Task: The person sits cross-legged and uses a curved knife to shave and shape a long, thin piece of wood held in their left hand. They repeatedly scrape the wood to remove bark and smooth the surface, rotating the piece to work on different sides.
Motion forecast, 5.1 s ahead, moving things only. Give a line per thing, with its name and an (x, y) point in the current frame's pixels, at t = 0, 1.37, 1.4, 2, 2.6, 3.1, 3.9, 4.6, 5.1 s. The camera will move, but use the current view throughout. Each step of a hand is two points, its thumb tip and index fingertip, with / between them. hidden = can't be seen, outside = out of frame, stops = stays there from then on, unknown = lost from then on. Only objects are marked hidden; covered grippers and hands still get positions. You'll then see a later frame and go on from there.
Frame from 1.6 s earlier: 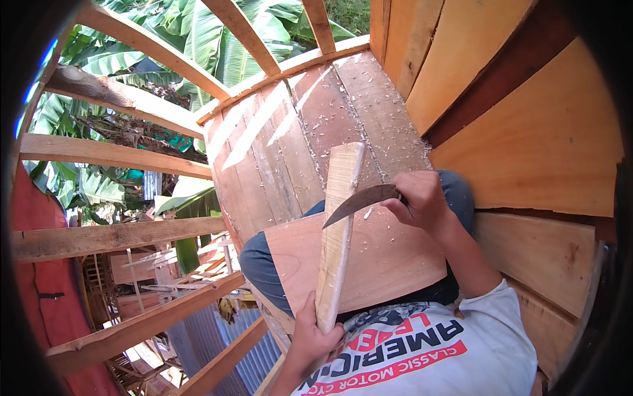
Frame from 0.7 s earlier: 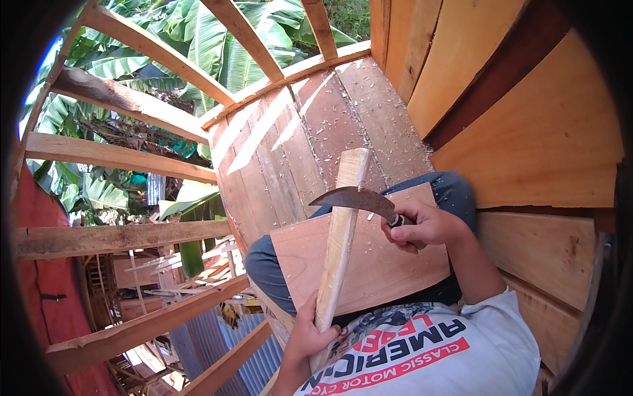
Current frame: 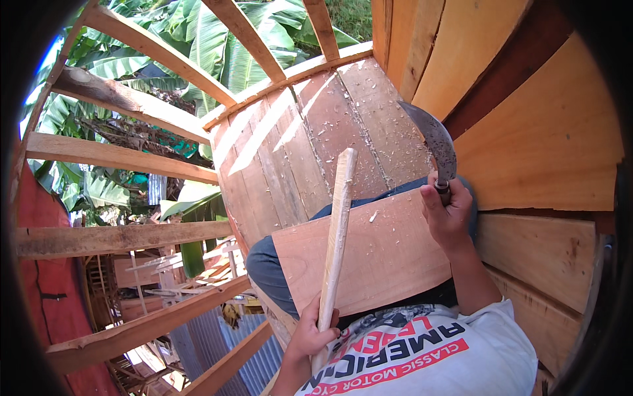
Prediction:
long pale wooden slat with bark edge: (336, 243) (346, 238) (351, 236) (350, 236) (346, 240) (356, 247) stops
curved knife with wooden handle: (442, 153) (389, 191) (391, 190) (392, 188) (387, 197) (382, 216) (388, 197) (386, 203) (386, 208)
left hand: (340, 330)/(330, 307) (339, 327)/(337, 287) (339, 329)/(338, 289) (345, 326)/(340, 290) (343, 326)/(334, 300) (344, 329)/(341, 293) stops
right hand: (416, 191)/(423, 193) (395, 211)/(410, 218) (397, 206)/(412, 213) (394, 217)/(404, 221) (393, 224)/(410, 227) (390, 244)/(405, 242) (391, 219)/(406, 222) (391, 229)/(406, 231) (390, 228)/(401, 229)

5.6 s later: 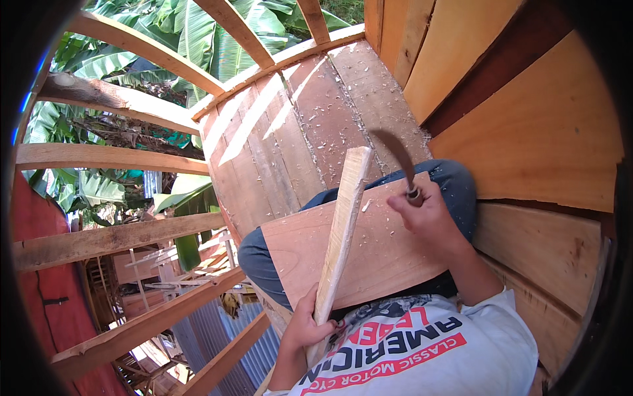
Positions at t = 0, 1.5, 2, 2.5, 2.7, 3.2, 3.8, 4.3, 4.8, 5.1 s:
long pale wooden slat with bark edge: (340, 240) (342, 238) (345, 238) (348, 237) (344, 235) (335, 223) (338, 238) (339, 236) (338, 234) (333, 236)
curved knife with wooden handle: (404, 159) (378, 205) (385, 188) (388, 183) (370, 240) (424, 149) (364, 208) (354, 210) (350, 221) (345, 226)
left hand: (333, 322)/(328, 280) (335, 327)/(329, 303) (336, 325)/(331, 299) (337, 323)/(331, 295) (336, 322)/(330, 297) (334, 304)/(324, 272) (334, 314)/(320, 285) (330, 310)/(322, 282) (331, 308)/(320, 278) (328, 309)/(316, 279)
right hand: (383, 215)/(396, 218) (402, 237)/(401, 242) (408, 220)/(405, 223) (412, 218)/(407, 221) (398, 251)/(396, 242) (418, 210)/(430, 195) (385, 226)/(389, 213) (376, 214)/(383, 201) (371, 225)/(383, 212) (369, 211)/(389, 200)

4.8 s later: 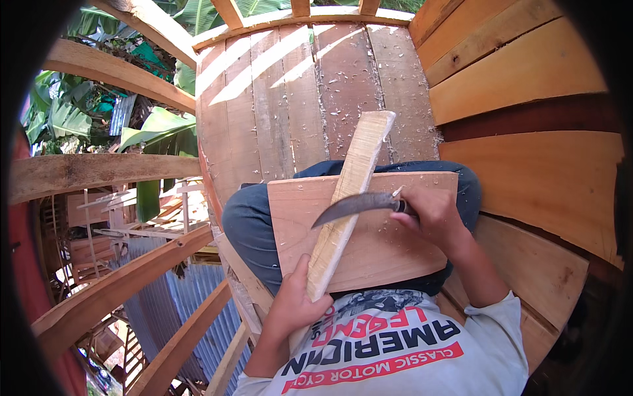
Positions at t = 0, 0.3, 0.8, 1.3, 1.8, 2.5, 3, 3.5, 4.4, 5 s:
long pale wooden slat with bark edge: (345, 213) (340, 213) (338, 211) (336, 211) (333, 207) (339, 197) (370, 206) (379, 211) (376, 215) (389, 238)
curved knife with wooden handle: (369, 202) (364, 206) (375, 188) (366, 189) (440, 140) (357, 224) (403, 215) (417, 211) (418, 219) (498, 162)
left hand: (327, 295)/(315, 258) (324, 295)/(311, 259) (322, 296)/(316, 258) (322, 294)/(312, 258) (319, 293)/(312, 257) (340, 299)/(326, 274) (344, 320)/(354, 279) (345, 325)/(359, 285) (350, 326)/(353, 292) (352, 330)/(351, 304)
right hand: (393, 211)/(408, 200) (396, 197)/(418, 190) (401, 203)/(423, 198) (396, 201)/(419, 196) (437, 176)/(438, 183) (378, 243)/(386, 231) (414, 223)/(442, 220) (426, 217)/(459, 210) (426, 226)/(460, 218) (498, 173)/(493, 195)

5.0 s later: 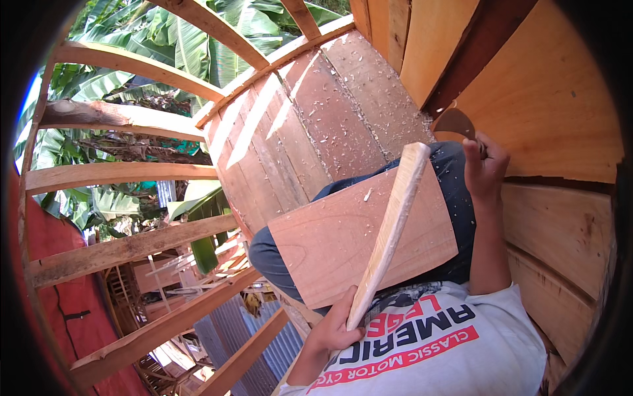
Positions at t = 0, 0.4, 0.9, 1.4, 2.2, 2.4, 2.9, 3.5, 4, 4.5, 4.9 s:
long pale wooden slat with bark edge: (388, 238) (321, 210) (331, 173) (360, 184) (411, 188) (381, 181) (378, 195) (392, 201) (390, 198) (392, 196) (375, 201)
curved knife with wooden handle: (462, 124) (380, 206) (430, 194) (401, 206) (416, 141) (424, 156) (393, 232) (403, 219) (409, 216) (412, 225) (397, 224)
left hand: (367, 329)/(363, 305) (346, 307)/(333, 283) (347, 273)/(368, 223) (382, 262)/(386, 229) (399, 293)/(401, 259) (382, 295)/(384, 249) (386, 277)/(377, 246) (391, 279)/(382, 248) (389, 280)/(382, 248) (385, 282)/(373, 251) (376, 283)/(363, 252)
right hand: (459, 137)/(478, 159) (386, 217)/(411, 215) (429, 213)/(434, 222) (403, 222)/(430, 212) (428, 168)/(448, 182) (429, 178)/(434, 208) (391, 247)/(427, 216) (399, 234)/(436, 205) (406, 228)/(442, 209) (405, 239)/(445, 199) (390, 238)/(431, 199)

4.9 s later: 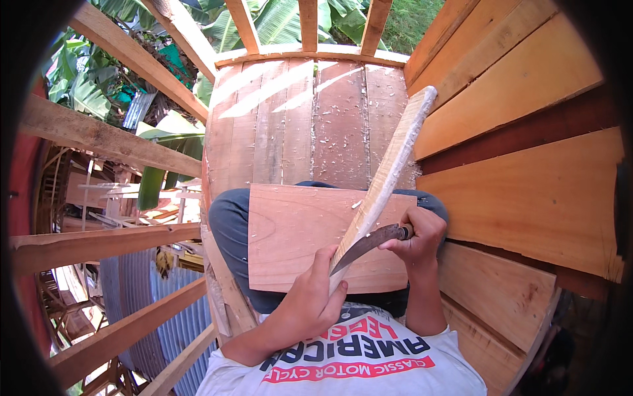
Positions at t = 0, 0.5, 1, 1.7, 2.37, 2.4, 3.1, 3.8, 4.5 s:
long pale wooden slat with bark edge: (370, 210) (350, 204) (339, 202) (326, 219) (342, 200) (341, 200) (349, 216) (368, 192) (350, 187)
curved knife with wooden handle: (376, 238) (362, 227) (354, 223) (460, 146) (362, 210) (361, 210) (441, 123) (381, 211) (387, 204)
left hand: (340, 282)/(339, 250) (329, 282)/(320, 248) (320, 281)/(309, 247) (311, 288)/(304, 261) (324, 273)/(313, 236) (323, 274)/(311, 237) (311, 294)/(303, 261) (339, 278)/(345, 240) (332, 270)/(336, 230)
right hand: (368, 246)/(411, 230) (356, 237)/(402, 221) (349, 231)/(396, 218) (436, 159)/(443, 188) (359, 220)/(401, 215) (359, 219)/(401, 214) (419, 147)/(427, 180) (381, 218)/(419, 216) (387, 216)/(393, 232)

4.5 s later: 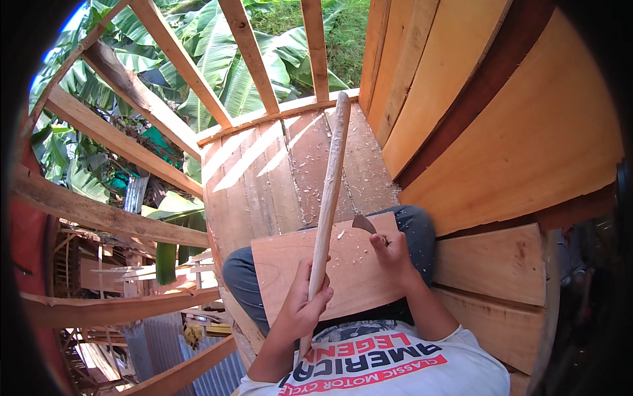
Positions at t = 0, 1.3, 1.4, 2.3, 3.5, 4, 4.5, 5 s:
long pale wooden slat with bark edge: (325, 220) (313, 260) (318, 263) (327, 275) (334, 271) stops
curved knife with wooden handle: (367, 226) (439, 204) (441, 198) (362, 213) (336, 276) (341, 243) (353, 197) (330, 285)
left hand: (329, 289)/(324, 257) (324, 251)/(327, 228) (345, 260)/(350, 242) (316, 354)/(297, 354) (319, 355)/(308, 353) stops
right hand: (367, 235)/(382, 248) (396, 211)/(404, 225) (399, 206)/(409, 219) (354, 233)/(373, 241) (343, 272)/(371, 261) (342, 249)/(372, 238) (358, 206)/(389, 212) (335, 289)/(362, 274)

